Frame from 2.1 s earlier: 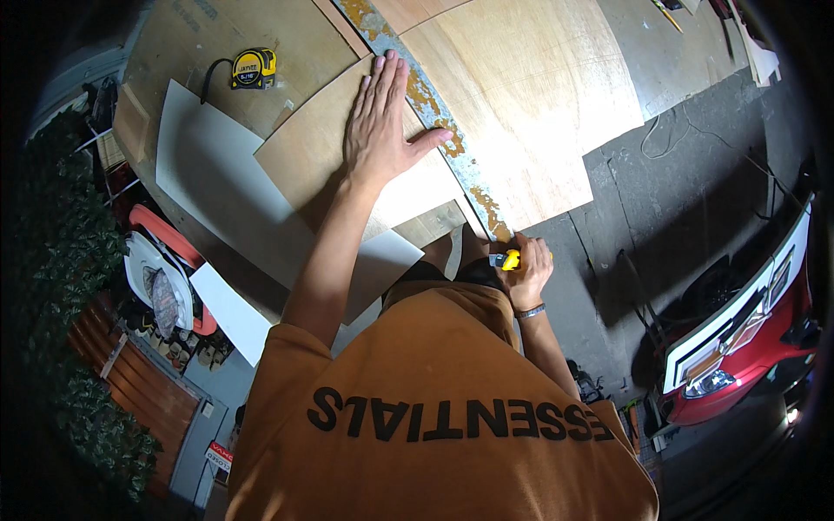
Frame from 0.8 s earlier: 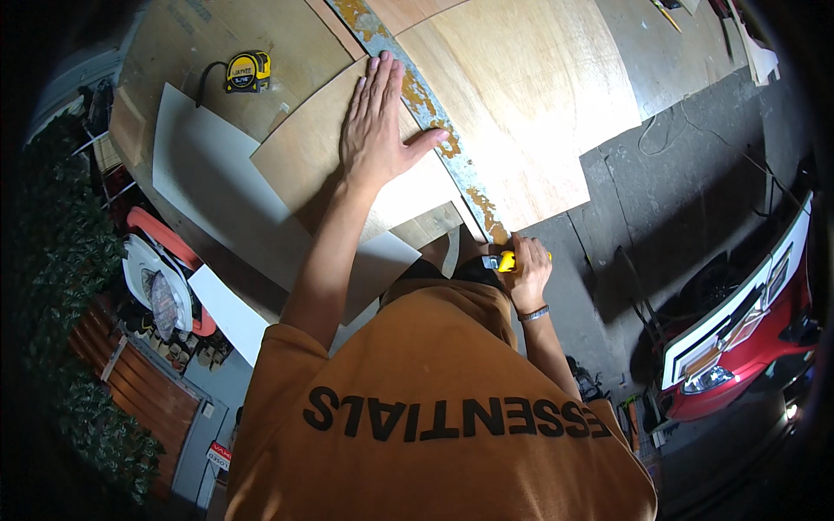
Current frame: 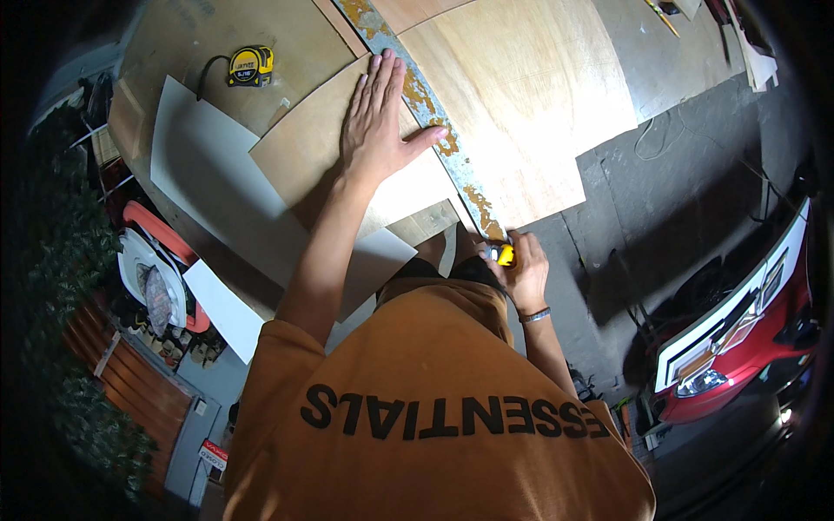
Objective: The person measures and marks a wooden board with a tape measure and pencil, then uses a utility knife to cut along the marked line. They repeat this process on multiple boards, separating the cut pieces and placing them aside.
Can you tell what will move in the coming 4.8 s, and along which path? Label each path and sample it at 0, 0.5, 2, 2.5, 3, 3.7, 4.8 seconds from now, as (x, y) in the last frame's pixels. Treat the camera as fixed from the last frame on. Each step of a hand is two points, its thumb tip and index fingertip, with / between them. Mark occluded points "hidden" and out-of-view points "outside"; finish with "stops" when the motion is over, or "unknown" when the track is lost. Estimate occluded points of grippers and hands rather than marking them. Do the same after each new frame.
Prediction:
yellow utility knife: (503, 255) (527, 145) (510, 200) (427, 42) (499, 186) (424, 45) (424, 48)
long rusty metal ruler: (429, 115) (325, 102) stops
left hand: (442, 129)/(399, 59) (462, 153)/(407, 73) (474, 154)/(422, 70) (467, 150)/(417, 69) stops
right hand: (498, 256)/(514, 233) (527, 170)/(536, 120) (518, 221)/(521, 194) (428, 52)/(427, 34) (508, 207)/(511, 178) (434, 55)/(423, 37) (437, 55)/(424, 36)

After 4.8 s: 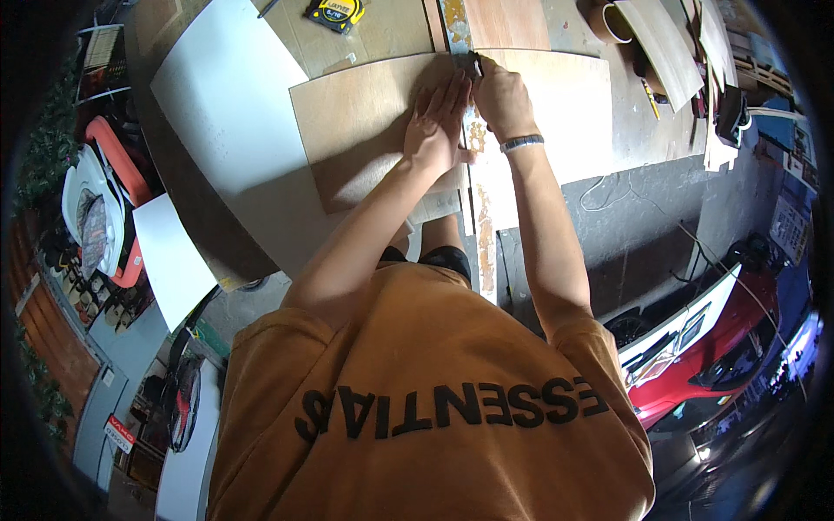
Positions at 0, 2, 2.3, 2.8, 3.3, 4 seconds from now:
yellow utility knife: (477, 66) (615, 157) (545, 100) (504, 55) (505, 55) (512, 80)
larger plywood piece: (373, 130) (424, 126) (421, 124) (406, 125) stops
smaller plywood piece: (558, 115) (576, 107) (579, 101) (567, 99) stops
left hand: (472, 157)/(464, 80) (475, 117)/(467, 82) (476, 112)/(470, 77) (484, 115)/(472, 88) (487, 113)/(476, 83) (481, 107)/(477, 75)
right hand: (486, 76)/(480, 57) (607, 172)/(606, 156) (542, 104)/(545, 89) (503, 63)/(511, 66) (504, 62)/(511, 66) (516, 94)/(520, 100)

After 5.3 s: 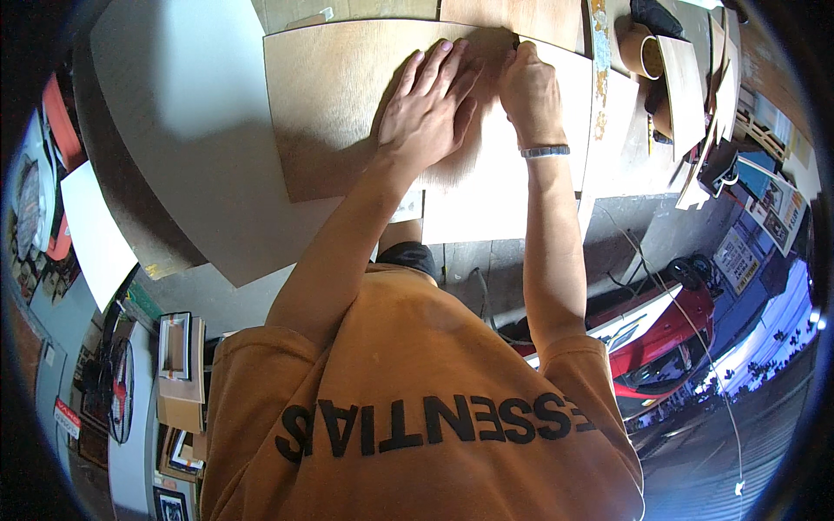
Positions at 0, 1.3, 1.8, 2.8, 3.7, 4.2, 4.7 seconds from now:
yellow utility knife: (516, 44) (515, 44) (516, 43) (493, 220) (506, 227) (658, 252) (730, 150)
larger plywood piece: (375, 107) (375, 107) (375, 107) (375, 107) (372, 89) (649, 123) (727, 94)
smaller plywood piece: (577, 120) (577, 120) (577, 120) (577, 120) (577, 120) (577, 120) (554, 118)
left hand: (473, 101)/(472, 67) (474, 101)/(460, 71) (474, 101)/(468, 65) (395, 103)/(365, 65) (263, 118)/(262, 113) (560, 162)/(559, 136) (518, 108)/(520, 63)
right hand: (516, 55)/(517, 61) (509, 51)/(514, 62) (509, 50)/(512, 61) (478, 208)/(490, 210) (484, 194)/(482, 190) (633, 204)/(625, 205) (720, 123)/(714, 121)

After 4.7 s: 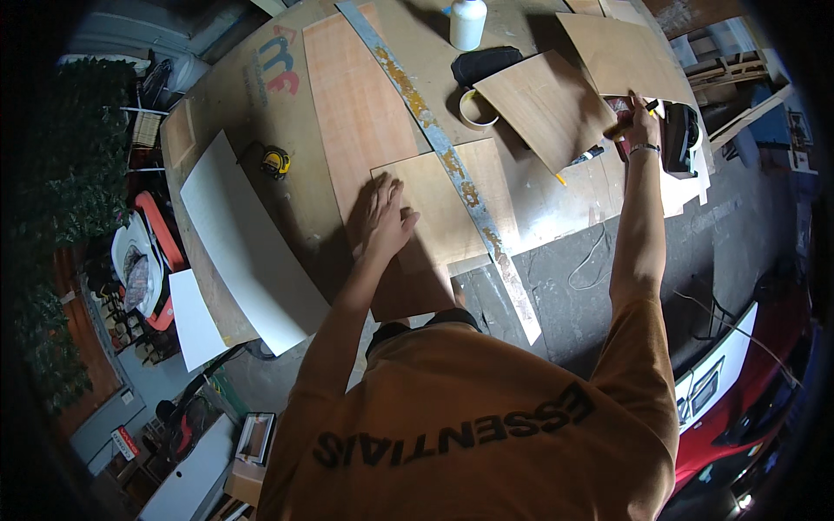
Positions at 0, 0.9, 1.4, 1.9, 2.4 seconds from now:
yellow utility knife: (648, 111) (552, 264) (516, 186) (522, 191) (522, 191)
long rusty metal ruler: (443, 148) (467, 139) stops
smaller plywood piece: (446, 206) (429, 228) (399, 224) stops
yellow pencil: (560, 178) (560, 178) (560, 178) (575, 199) (500, 254)
yellow and black tape measure: (275, 163) (275, 163) (275, 163) (275, 163) (296, 183)
left hand: (414, 212)/(399, 182) (375, 218)/(366, 219) (353, 253)/(358, 259) (322, 226)/(293, 224) (307, 182)/(290, 174)
right hand: (635, 94)/(630, 99) (537, 269)/(551, 257) (528, 197)/(537, 179) (578, 208)/(582, 203) (489, 243)/(486, 238)

